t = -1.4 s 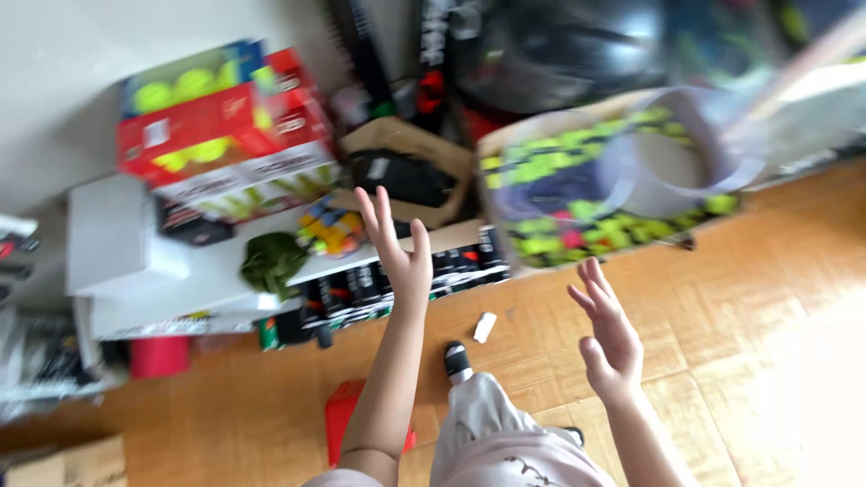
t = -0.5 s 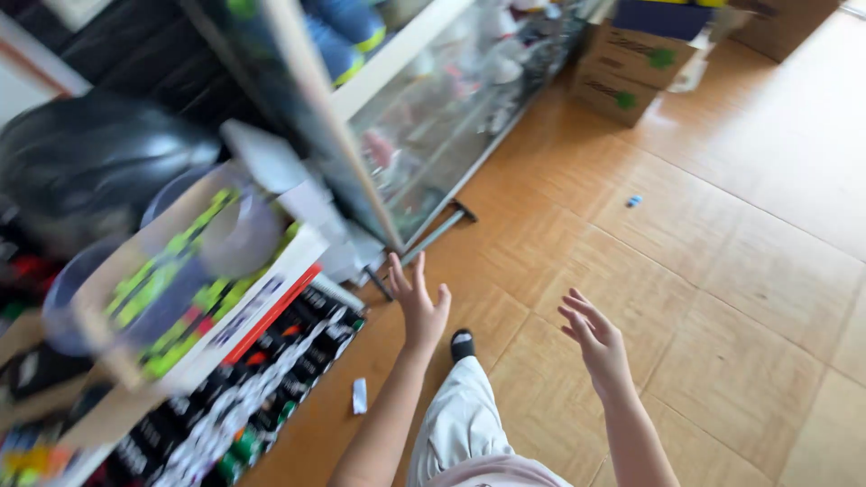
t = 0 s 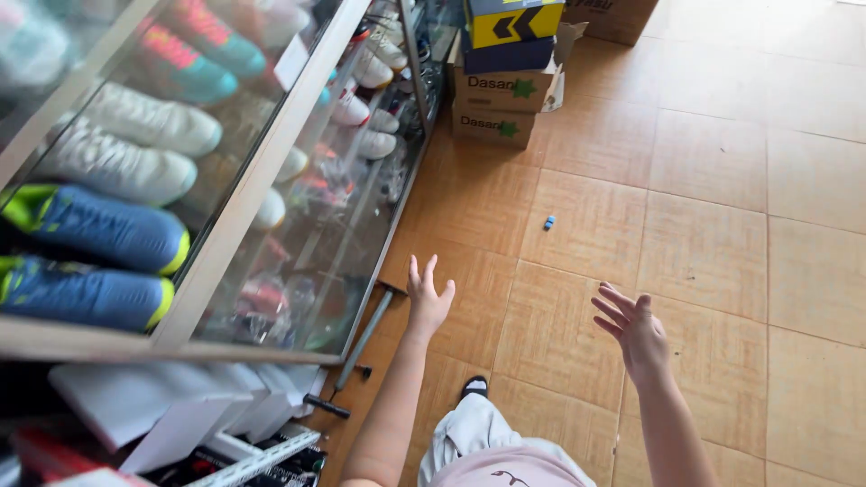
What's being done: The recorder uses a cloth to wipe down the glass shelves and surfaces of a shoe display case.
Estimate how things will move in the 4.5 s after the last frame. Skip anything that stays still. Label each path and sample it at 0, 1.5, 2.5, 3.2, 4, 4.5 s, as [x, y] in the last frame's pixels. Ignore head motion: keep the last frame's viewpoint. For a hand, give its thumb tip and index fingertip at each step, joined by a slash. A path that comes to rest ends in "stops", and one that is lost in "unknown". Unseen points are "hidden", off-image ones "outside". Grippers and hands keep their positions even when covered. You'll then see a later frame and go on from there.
left hand: [452, 284]/[433, 256] outside outside outside outside outside
right hand: [649, 296]/[607, 290] outside outside outside outside outside

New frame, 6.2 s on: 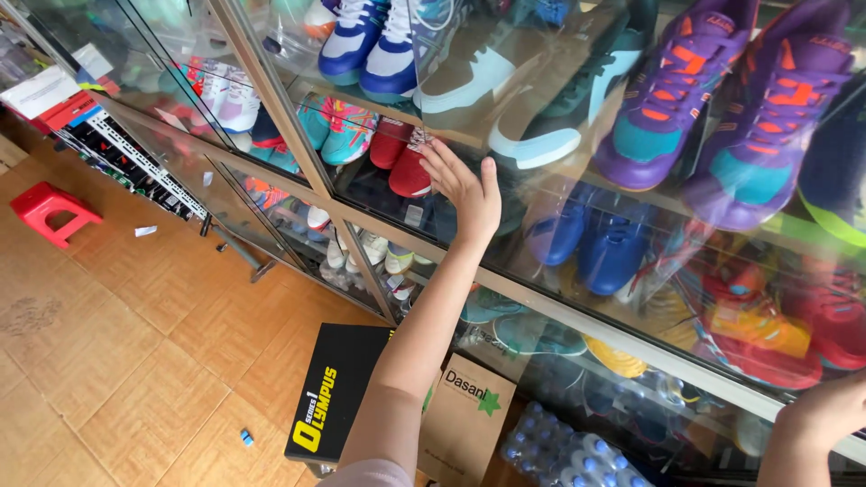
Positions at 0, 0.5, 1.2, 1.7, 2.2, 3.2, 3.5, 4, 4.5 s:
red sneaker with blue trim and tag: [751, 338] [751, 338] [751, 338] [751, 338] [751, 338] [751, 338] [594, 306] [668, 321] [646, 293]
red sneaker with blue trim: [832, 314] [832, 314] [832, 314] [832, 314] [832, 314] [832, 314] [832, 314] [774, 349] [736, 330]
sliding glass door panel: [649, 162] [609, 171] [535, 142] [404, 170] stops
sliding glass door panel with sticker: [663, 169] [663, 169] [663, 169] [648, 234] [572, 244] [411, 176] stops
left hand: [488, 160]/[434, 143] [435, 159]/[384, 143] [361, 120]/[328, 111] [514, 198]/[495, 149] [523, 263]/[522, 224] [526, 332]/[534, 299] [629, 390]/[613, 324] [684, 395]/[665, 345] [622, 352]/[655, 319]
right hand: [862, 368]/[845, 355] [805, 346]/[840, 352] [643, 284]/[707, 309] [789, 412]/[849, 431] [722, 378]/[750, 378] [583, 335]/[617, 333] [670, 357]/[711, 355] [706, 368]/[736, 367] [676, 357]/[730, 351]

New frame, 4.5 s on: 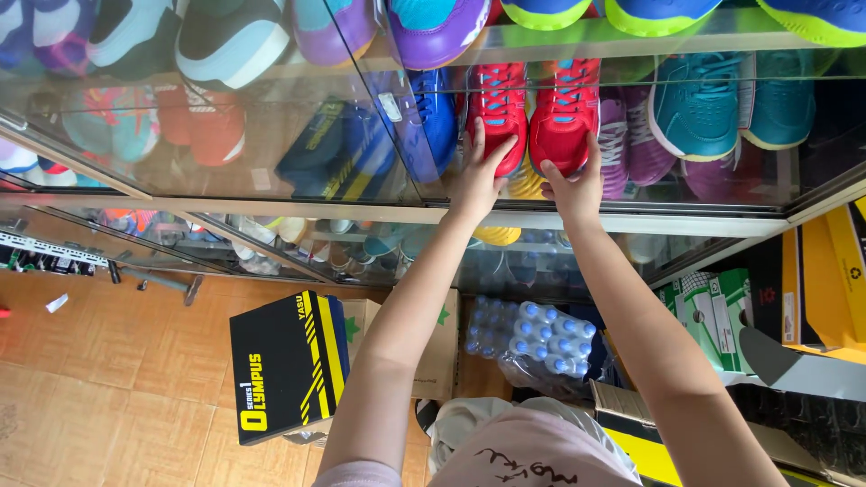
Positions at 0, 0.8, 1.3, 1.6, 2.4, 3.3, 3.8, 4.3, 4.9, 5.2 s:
red sneaker with blue trim and tag: [497, 114] [416, 117] [409, 122] [405, 126] [405, 126] [439, 105] [459, 102] [480, 94] [533, 78] [533, 78]
red sneaker with blue trim: [564, 115] [479, 121] [479, 121] [479, 121] [479, 121] [512, 101] [524, 96] [545, 90] [597, 77] [597, 77]
teal sneaker with pale sole: [695, 106] [592, 105] [571, 102] [571, 102] [623, 78] [667, 53] stops
teal sneaker with pale sole: [781, 100] [781, 100] [675, 94] [665, 90] [725, 63] [733, 56] stops
left hand: [505, 184]/[516, 136] [428, 187]/[436, 143] [442, 185]/[432, 142] [539, 174]/[530, 125] [625, 136]/[615, 69] [475, 146]/[441, 98] [486, 151]/[449, 99] [506, 143]/[470, 92] [438, 172]/[430, 153] [392, 189]/[383, 171]
right hand: [548, 164]/[594, 132] [589, 147]/[625, 126] [650, 124]/[657, 131] [661, 109]/[649, 124] [680, 113]/[669, 118] [531, 135]/[541, 132] [528, 136]/[551, 115] [551, 128]/[569, 114] [461, 131]/[472, 97] [462, 120]/[459, 115]

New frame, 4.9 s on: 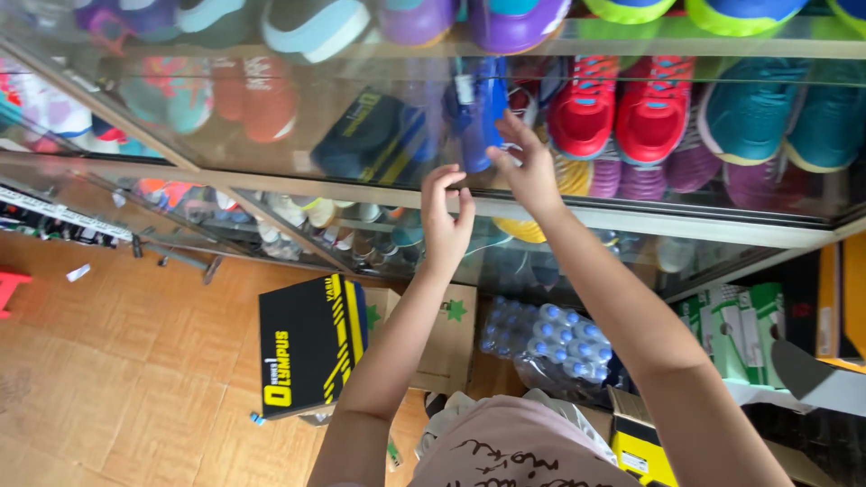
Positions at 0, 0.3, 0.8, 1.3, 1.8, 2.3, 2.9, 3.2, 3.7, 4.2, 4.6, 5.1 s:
royal blue sneaker: [480, 115] [480, 115] [480, 115] [473, 122] [472, 117] [495, 103] [500, 93] [470, 94] stops
royal blue sneaker: [430, 119] [430, 119] [430, 119] [430, 119] [430, 119] [430, 119] [430, 119] [430, 119] [359, 113] [346, 117] [348, 114] [370, 117]
left hand: [468, 191]/[461, 174] [421, 206]/[413, 189] [452, 223]/[446, 203] [461, 230]/[454, 208] [466, 234]/[462, 215] [464, 237]/[461, 221] [454, 242]/[451, 229] [432, 251]/[428, 238] [397, 252]/[390, 239] [382, 254]/[375, 241] stops
right hand: [492, 150]/[505, 116] [494, 138]/[490, 133] [530, 131]/[520, 134] [482, 143]/[493, 144] [483, 140]/[490, 147] [502, 128]/[509, 139] [495, 108]/[490, 119] [444, 118]/[442, 147] [401, 109]/[398, 127] [410, 133]/[363, 89] [413, 132]/[352, 95] [426, 134]/[374, 103]

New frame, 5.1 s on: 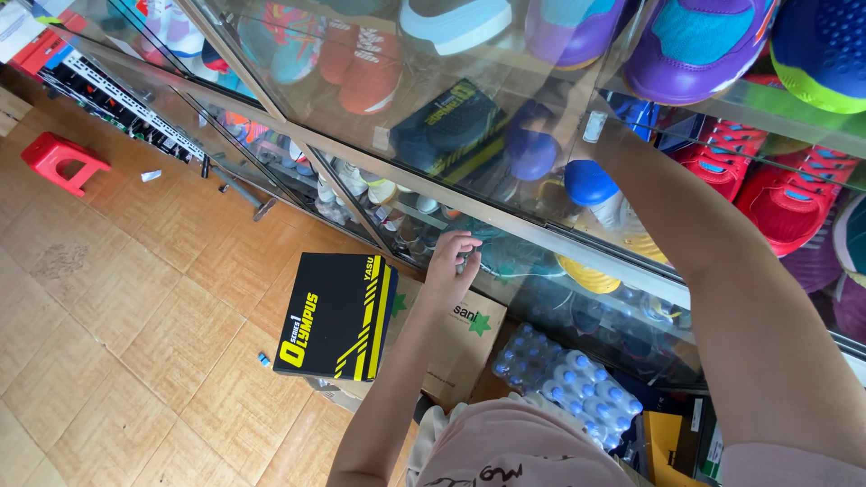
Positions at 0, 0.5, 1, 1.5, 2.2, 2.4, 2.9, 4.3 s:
royal blue sneaker: [610, 152] [633, 159] [655, 167] [732, 159] stops
royal blue sneaker: [539, 135] [652, 147] stops
left hand: [479, 256]/[477, 242] [501, 263]/[500, 250] [541, 278]/[542, 265] [543, 287]/[543, 276] [521, 293]/[520, 285] [519, 300]/[519, 293] [515, 307]/[515, 300] [521, 288]/[522, 279]
right hand: [555, 167]/[523, 123] [579, 194]/[576, 151] [595, 225]/[601, 183] [602, 202]/[609, 194] [636, 169]/[574, 184] [648, 174]/[574, 196] [650, 175]/[580, 187] [635, 191]/[630, 183]

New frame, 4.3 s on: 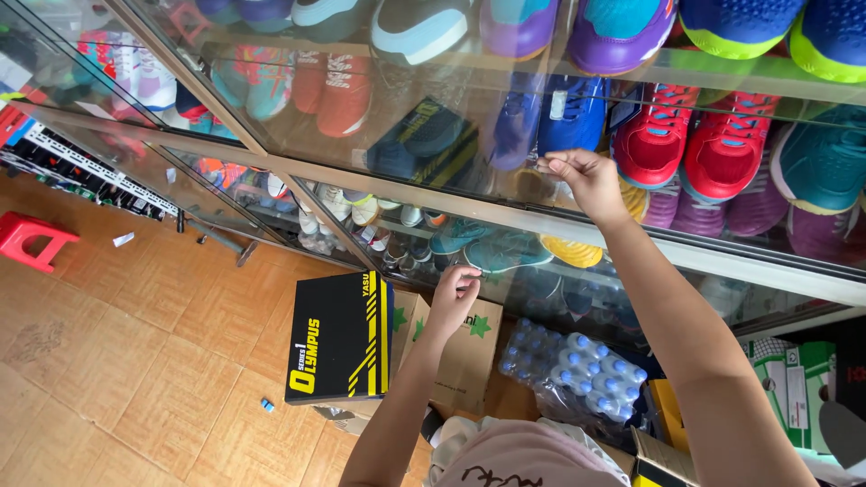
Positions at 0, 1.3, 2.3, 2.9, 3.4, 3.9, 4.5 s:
sliding glass door panel: [372, 88] [372, 88] [372, 88] [417, 28] [426, 45] [465, 79] [564, 95]
left hand: [477, 282]/[477, 273] [477, 166]/[457, 79] [382, 98]/[318, 43] [283, 96]/[249, 80] [274, 115]/[250, 105] [269, 145]/[255, 133] [360, 164]/[350, 135]
right hand: [552, 164]/[547, 157] [635, 252]/[634, 249] [573, 171]/[596, 167] [542, 136]/[571, 79] [568, 164]/[595, 115] [591, 183]/[626, 140] [733, 173]/[815, 139]

